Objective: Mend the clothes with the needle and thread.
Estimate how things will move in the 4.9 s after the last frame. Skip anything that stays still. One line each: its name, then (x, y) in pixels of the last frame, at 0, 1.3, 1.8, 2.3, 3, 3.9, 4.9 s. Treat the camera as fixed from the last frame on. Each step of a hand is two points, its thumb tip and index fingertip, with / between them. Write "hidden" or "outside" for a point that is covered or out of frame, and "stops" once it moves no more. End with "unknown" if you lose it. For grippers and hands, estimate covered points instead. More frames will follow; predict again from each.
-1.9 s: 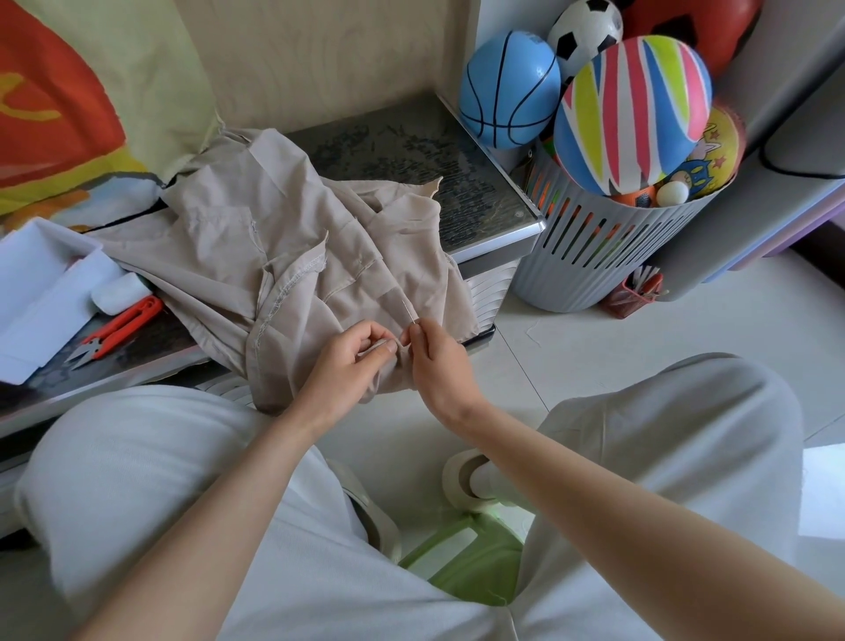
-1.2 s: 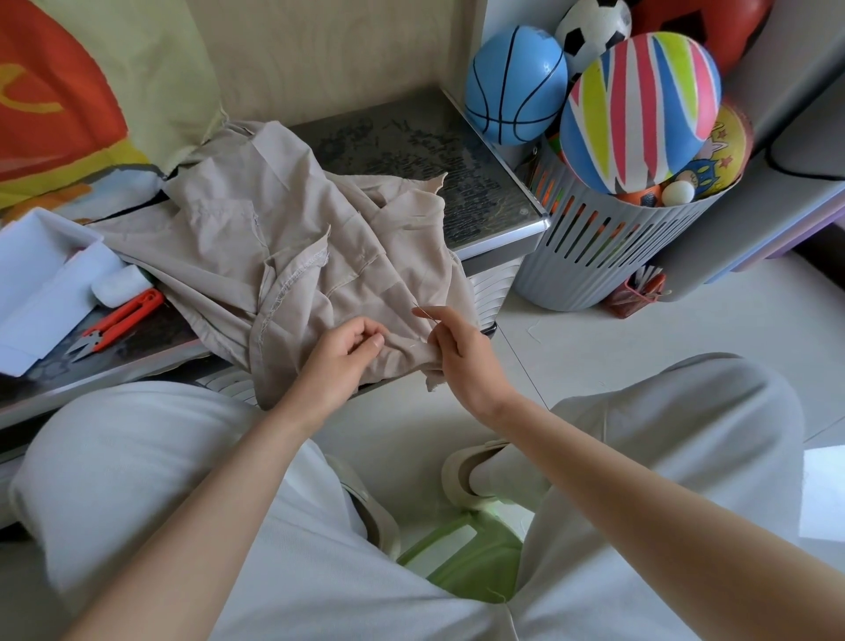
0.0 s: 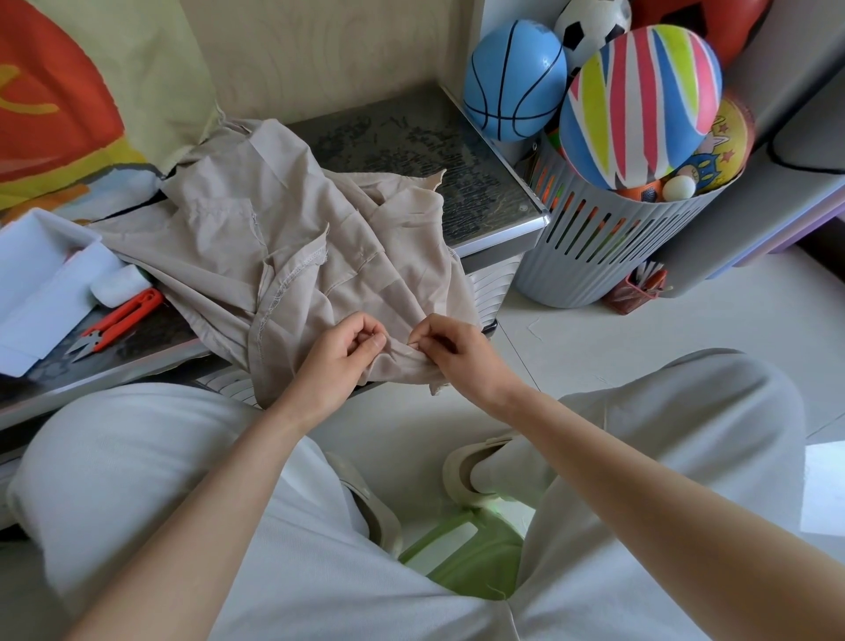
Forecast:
sewing needle with white thread: (411, 344) (393, 325) (382, 328) (436, 355) (431, 325) (429, 409) (414, 342)
right hand: (422, 338)/(412, 351) (405, 326)/(394, 327) (389, 323)/(382, 330) (447, 347)/(434, 358) (398, 343)/(406, 351) (427, 419)/(426, 429) (397, 348)/(403, 363)

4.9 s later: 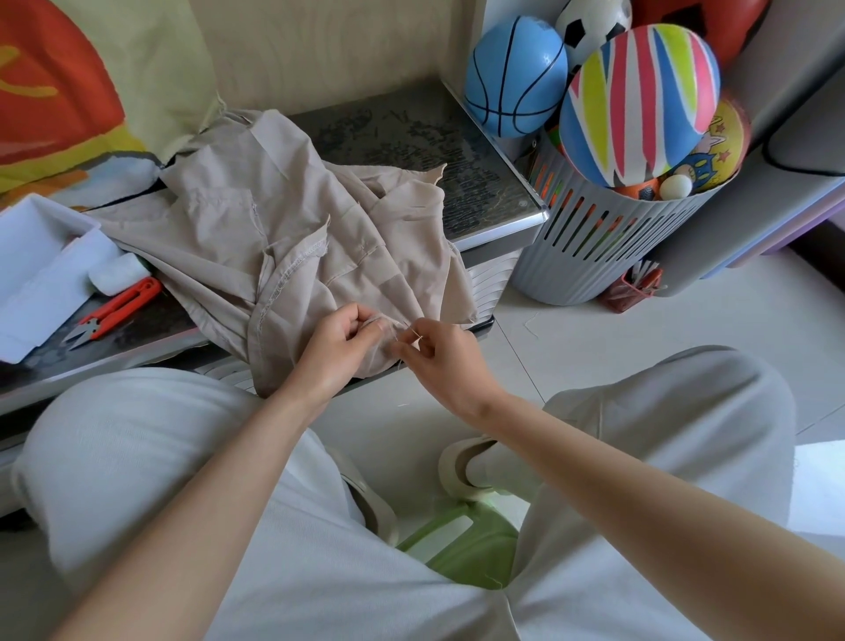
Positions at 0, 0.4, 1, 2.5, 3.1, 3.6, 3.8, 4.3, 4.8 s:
sewing needle with white thread: (415, 333) (429, 388) (412, 328) (469, 288) (467, 265) (468, 237) (457, 244) (432, 260) (434, 258)
left hand: (381, 320)/(387, 331) (379, 315)/(381, 326) (409, 332)/(408, 345) (356, 312)/(349, 305) (311, 260)/(304, 256) (398, 277)/(394, 290) (366, 249)/(379, 262) (401, 273)/(403, 281) (424, 296)/(398, 280)
right hand: (398, 339)/(404, 354) (428, 401)/(429, 409) (409, 326)/(404, 333) (462, 288)/(463, 307) (458, 260)/(460, 281) (452, 233)/(453, 258) (444, 242)/(447, 263) (417, 262)/(428, 281) (422, 257)/(432, 284)

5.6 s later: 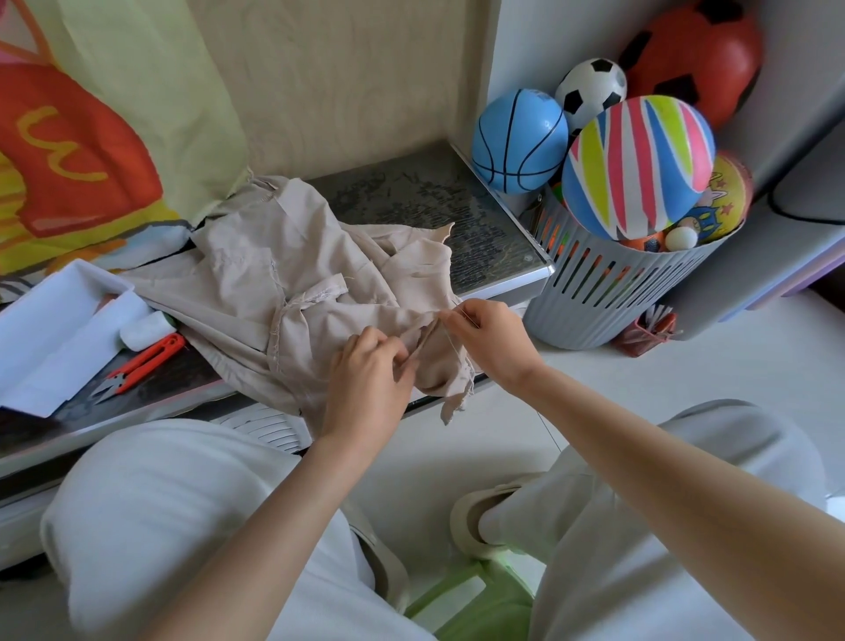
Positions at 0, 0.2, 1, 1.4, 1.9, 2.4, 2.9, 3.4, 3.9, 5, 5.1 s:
sewing needle with white thread: (457, 308) (463, 307) (453, 337) (455, 338) (444, 339) (430, 361) (420, 357) (415, 359) (424, 348) (432, 392) (431, 395)
left hand: (413, 363)/(405, 368) (402, 341)/(398, 357) (407, 341)/(408, 353) (412, 348)/(417, 357) (408, 344)/(407, 358) (405, 346)/(403, 354) (413, 352)/(415, 359) (395, 337)/(394, 342) (416, 344)/(422, 359) (417, 393)/(418, 408) (416, 393)/(417, 409)
right hand: (444, 308)/(453, 336) (450, 312)/(461, 339) (438, 340)/(456, 363) (441, 338)/(460, 361) (460, 345)/(432, 334) (440, 363)/(438, 369) (427, 352)/(425, 359) (427, 367)/(418, 365) (421, 358)/(426, 347) (433, 385)/(437, 400) (431, 399)/(433, 408)

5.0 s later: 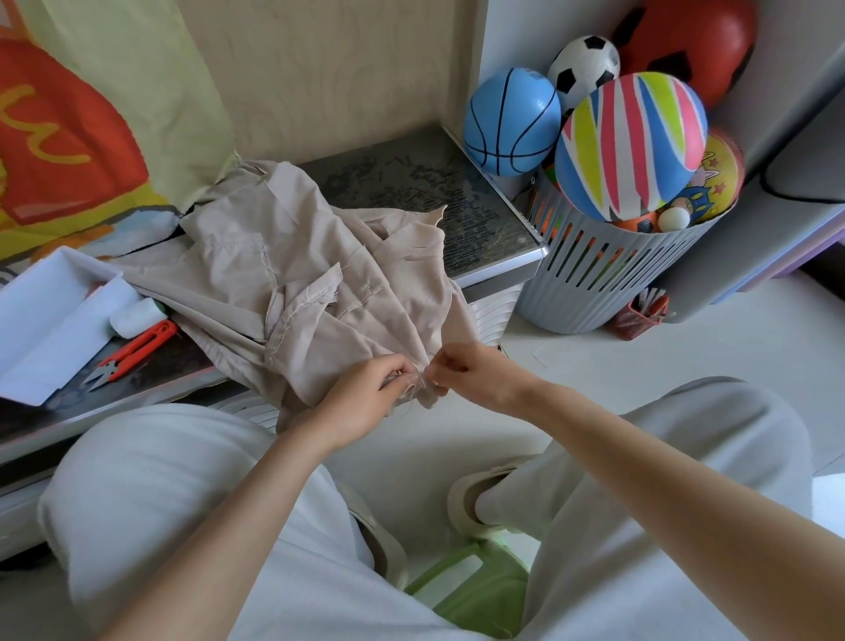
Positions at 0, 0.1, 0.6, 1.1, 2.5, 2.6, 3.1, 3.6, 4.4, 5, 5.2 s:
sewing needle with white thread: (426, 374) (426, 377) (480, 327) (439, 364) (452, 334) (462, 331) (490, 361) (428, 369) (424, 384) (453, 347) (422, 379)
left hand: (412, 375)/(413, 391) (411, 376)/(412, 392) (418, 385)/(417, 399) (414, 379)/(412, 391) (410, 370)/(407, 385) (406, 366)/(403, 378) (403, 362)/(401, 373) (409, 372)/(409, 380) (412, 390)/(416, 401) (407, 395)/(408, 402) (411, 403)/(414, 410)
right hand: (428, 367)/(432, 382) (426, 381)/(427, 389) (482, 329)/(476, 337) (428, 384)/(430, 391) (440, 351)/(444, 364) (450, 345)/(454, 359) (494, 367)/(496, 382) (424, 370)/(428, 382) (418, 393)/(433, 413) (436, 360)/(441, 376) (424, 389)/(413, 388)

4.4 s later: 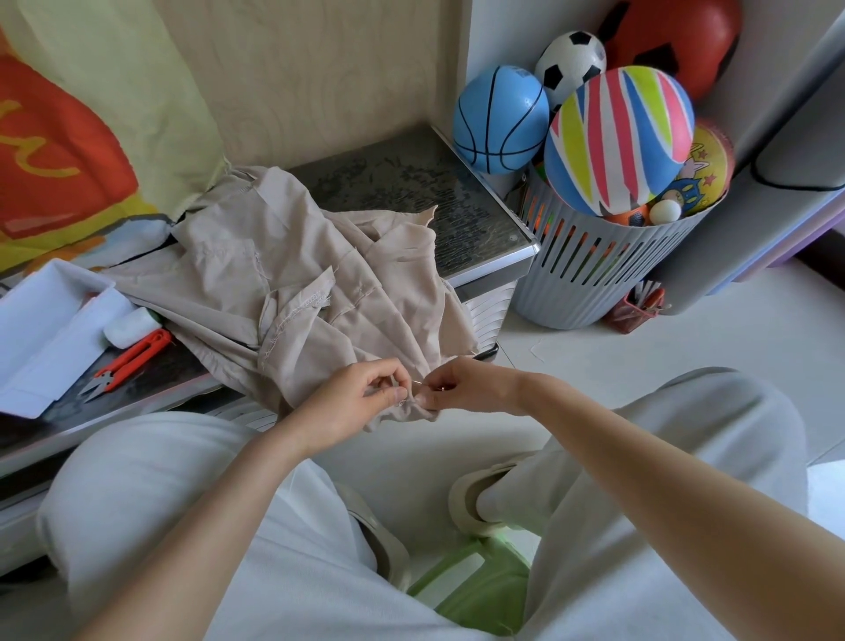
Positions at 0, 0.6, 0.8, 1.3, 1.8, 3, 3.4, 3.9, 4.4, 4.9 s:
sewing needle with white thread: (419, 385) (446, 347) (416, 380) (420, 408) (418, 399) (407, 369) (407, 382) (401, 385) (386, 373) (391, 362)
left hand: (407, 391)/(410, 402) (402, 396)/(402, 403) (406, 404)/(408, 411) (406, 422)/(415, 432) (402, 421)/(410, 432) (382, 375)/(387, 382) (375, 385)/(374, 390) (373, 379)/(374, 385) (385, 370)/(391, 379) (385, 364)/(387, 366)
right hand: (413, 394)/(428, 413) (430, 360)/(435, 376) (419, 390)/(408, 389) (416, 427)/(409, 434) (413, 398)/(419, 418) (421, 377)/(404, 374) (425, 377)/(414, 384) (416, 389)/(403, 400) (405, 382)/(397, 393) (399, 371)/(401, 378)

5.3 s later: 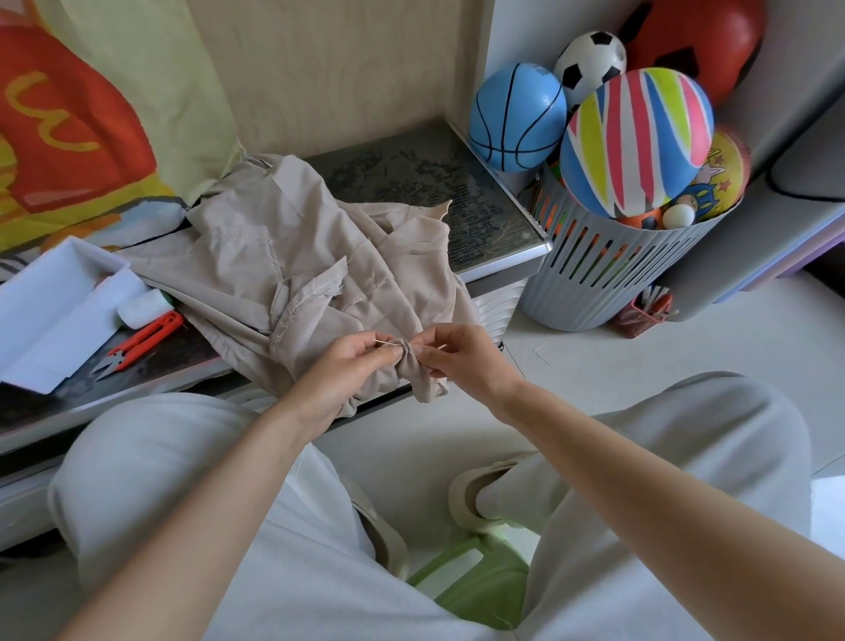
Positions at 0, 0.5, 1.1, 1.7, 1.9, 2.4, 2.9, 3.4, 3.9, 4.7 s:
sewing needle with white thread: (391, 342) (401, 337) (466, 376) (429, 331) (441, 354) (469, 345) (428, 353) (439, 407) (437, 324) (470, 316)
left hand: (399, 349)/(409, 353) (406, 344)/(413, 353) (390, 331)/(391, 345) (393, 337)/(399, 349) (389, 335)/(391, 350) (399, 333)/(402, 343) (394, 335)/(399, 345) (397, 333)/(404, 341) (407, 355)/(402, 347) (400, 353)/(388, 342)
right hand: (410, 348)/(406, 352) (399, 340)/(398, 341) (469, 380)/(469, 389) (404, 352)/(410, 366) (421, 374)/(431, 389) (456, 369)/(446, 362) (410, 373)/(420, 389) (434, 426)/(433, 432) (412, 350)/(421, 364) (443, 324)/(458, 343)

